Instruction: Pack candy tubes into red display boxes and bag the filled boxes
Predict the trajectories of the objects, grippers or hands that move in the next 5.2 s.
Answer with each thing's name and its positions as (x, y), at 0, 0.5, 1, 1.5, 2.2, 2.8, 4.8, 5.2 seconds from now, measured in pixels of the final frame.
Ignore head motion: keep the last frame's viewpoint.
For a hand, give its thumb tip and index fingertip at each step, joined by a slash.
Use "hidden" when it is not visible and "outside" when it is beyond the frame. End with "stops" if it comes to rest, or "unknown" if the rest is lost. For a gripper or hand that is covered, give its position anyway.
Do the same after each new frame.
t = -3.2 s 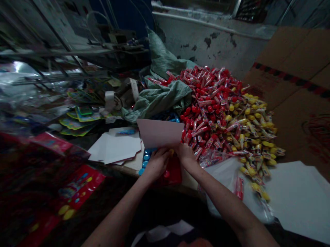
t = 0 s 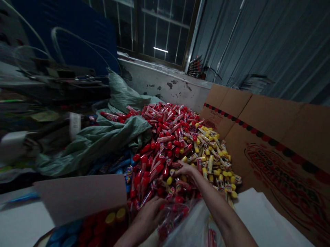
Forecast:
yellow-capped candy tube: hidden (170, 187) (166, 215) outside (138, 229) (118, 223) hidden hidden
yellow-capped candy tube: hidden hidden hidden (121, 229) outside outside outside outside
yellow-capped candy tube: hidden (160, 189) (139, 208) (101, 244) outside outside outside outside
left hand: (166, 208)/(170, 206) (166, 195)/(164, 183) unknown

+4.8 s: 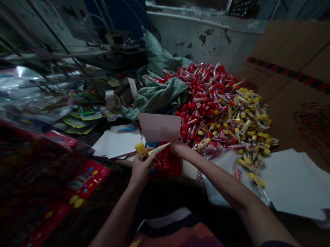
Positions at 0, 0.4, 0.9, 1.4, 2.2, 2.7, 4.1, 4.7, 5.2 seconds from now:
yellow-capped candy tube: (159, 149) (157, 150) (157, 150) (162, 150) (182, 148) (181, 148) hidden hidden hidden
yellow-capped candy tube: (142, 151) (140, 152) (141, 151) (148, 148) (167, 151) (158, 147) (165, 151) (175, 151) (173, 154)
left hand: (159, 152)/(153, 149) (157, 153)/(151, 151) (157, 152)/(152, 150) (162, 149)/(158, 149) (177, 154)/(177, 152) (165, 149)/(160, 146) (163, 153)/(162, 151) (171, 152)/(171, 149) (168, 155)/(172, 149)

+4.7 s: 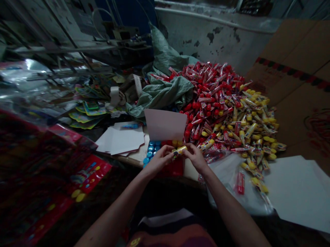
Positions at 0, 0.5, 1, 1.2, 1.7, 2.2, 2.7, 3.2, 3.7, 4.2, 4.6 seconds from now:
yellow-capped candy tube: hidden hidden hidden (200, 141) (196, 145) (183, 153) stops
yellow-capped candy tube: hidden hidden hidden hidden hidden hidden hidden (213, 137) (216, 142) (186, 159) (181, 162)
yellow-capped candy tube: hidden hidden hidden hidden hidden hidden hidden (203, 145) (191, 148) (149, 156) (154, 157)
left hand: (174, 152)/(174, 149) (171, 155)/(175, 149) (171, 155)/(175, 148) (173, 157)/(177, 153) (174, 157)/(177, 153) (174, 157)/(177, 154) (175, 154)/(178, 153) (201, 147)/(202, 146) (194, 155)/(192, 151) (152, 159)/(154, 158) (157, 162)/(158, 162)
right hand: (184, 150)/(183, 146) (177, 156)/(176, 154) (175, 157)/(172, 154) (199, 140)/(198, 135) (198, 144)/(198, 140) (183, 155)/(182, 151) (186, 151)/(184, 150) (210, 145)/(208, 140) (216, 145)/(216, 140) (191, 162)/(191, 155) (184, 162)/(182, 157)

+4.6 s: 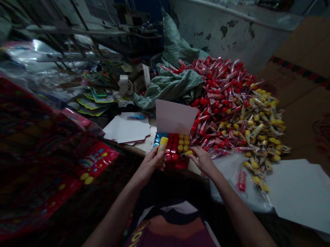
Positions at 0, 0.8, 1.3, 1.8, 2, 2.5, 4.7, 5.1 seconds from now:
yellow-capped candy tube: (187, 154) (180, 153) hidden hidden hidden hidden hidden hidden
yellow-capped candy tube: (162, 147) (171, 150) (185, 155) (192, 152) (191, 152) (188, 154) (188, 150) hidden
yellow-capped candy tube: hidden hidden hidden hidden hidden hidden (243, 127) (194, 151)
yellow-capped candy tube: hidden hidden hidden hidden hidden hidden (251, 125) (207, 145)
left hand: (166, 152)/(166, 152) (174, 160)/(176, 152) (178, 163)/(183, 149) (178, 159)/(184, 153) (178, 158)/(184, 153) (178, 158)/(183, 153) (185, 155)/(189, 148) (200, 135)/(205, 141)
right hand: (189, 155)/(188, 150) (180, 156)/(176, 152) (189, 148)/(185, 148) (190, 154)/(188, 150) (190, 155)/(187, 151) (187, 157)/(184, 155) (244, 124)/(239, 124) (203, 149)/(201, 141)

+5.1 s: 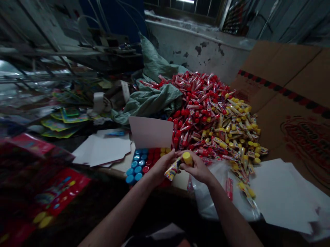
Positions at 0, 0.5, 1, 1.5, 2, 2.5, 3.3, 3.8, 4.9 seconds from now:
yellow-capped candy tube: (172, 169) (162, 174) (164, 175) (160, 176) (161, 176) (162, 179) (161, 175) (161, 178) (173, 187)
yellow-capped candy tube: (185, 161) (186, 177) (175, 186) (171, 179) (166, 174) (171, 181) (171, 179) (172, 178) (165, 197)
left hand: (177, 151)/(185, 155) (168, 165)/(170, 154) (165, 176)/(169, 171) (161, 179)/(164, 178) (159, 179)/(163, 179) (159, 178)/(163, 180) (160, 175)/(163, 173) (158, 177)/(163, 178) (127, 162)/(128, 149)
right hand: (181, 166)/(179, 157) (194, 154)/(187, 152) (184, 175)/(187, 168) (175, 180)/(174, 171) (172, 179)/(167, 172) (171, 180)/(166, 172) (171, 180)/(167, 173) (171, 180)/(167, 172) (178, 166)/(176, 159)

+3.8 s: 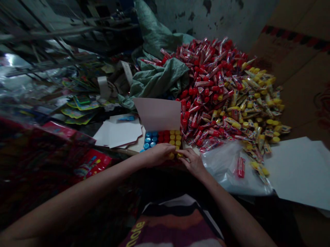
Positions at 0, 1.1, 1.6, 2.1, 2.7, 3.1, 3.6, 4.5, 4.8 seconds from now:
red candy display box: (161, 144) (161, 147) (166, 152) (177, 153) (173, 157) (176, 156) (176, 153) stops
yellow-capped candy tube: (171, 156) (184, 163) stops
yellow-capped candy tube: (179, 155) (190, 166) stops
left hand: (169, 155)/(174, 157) (137, 142)/(137, 131) (147, 140)/(153, 134) (159, 126)/(168, 124) (168, 144)/(170, 140) (170, 142)/(175, 137) (179, 181)/(195, 169) (175, 182)/(190, 170) (166, 173)/(175, 150)
right hand: (181, 158)/(177, 151) (187, 146)/(185, 139) (188, 148)/(180, 144) (197, 144)/(196, 138) (195, 148)/(194, 142) (192, 151)/(189, 140) (192, 150)/(189, 140) (190, 160)/(184, 155) (180, 169)/(180, 151)

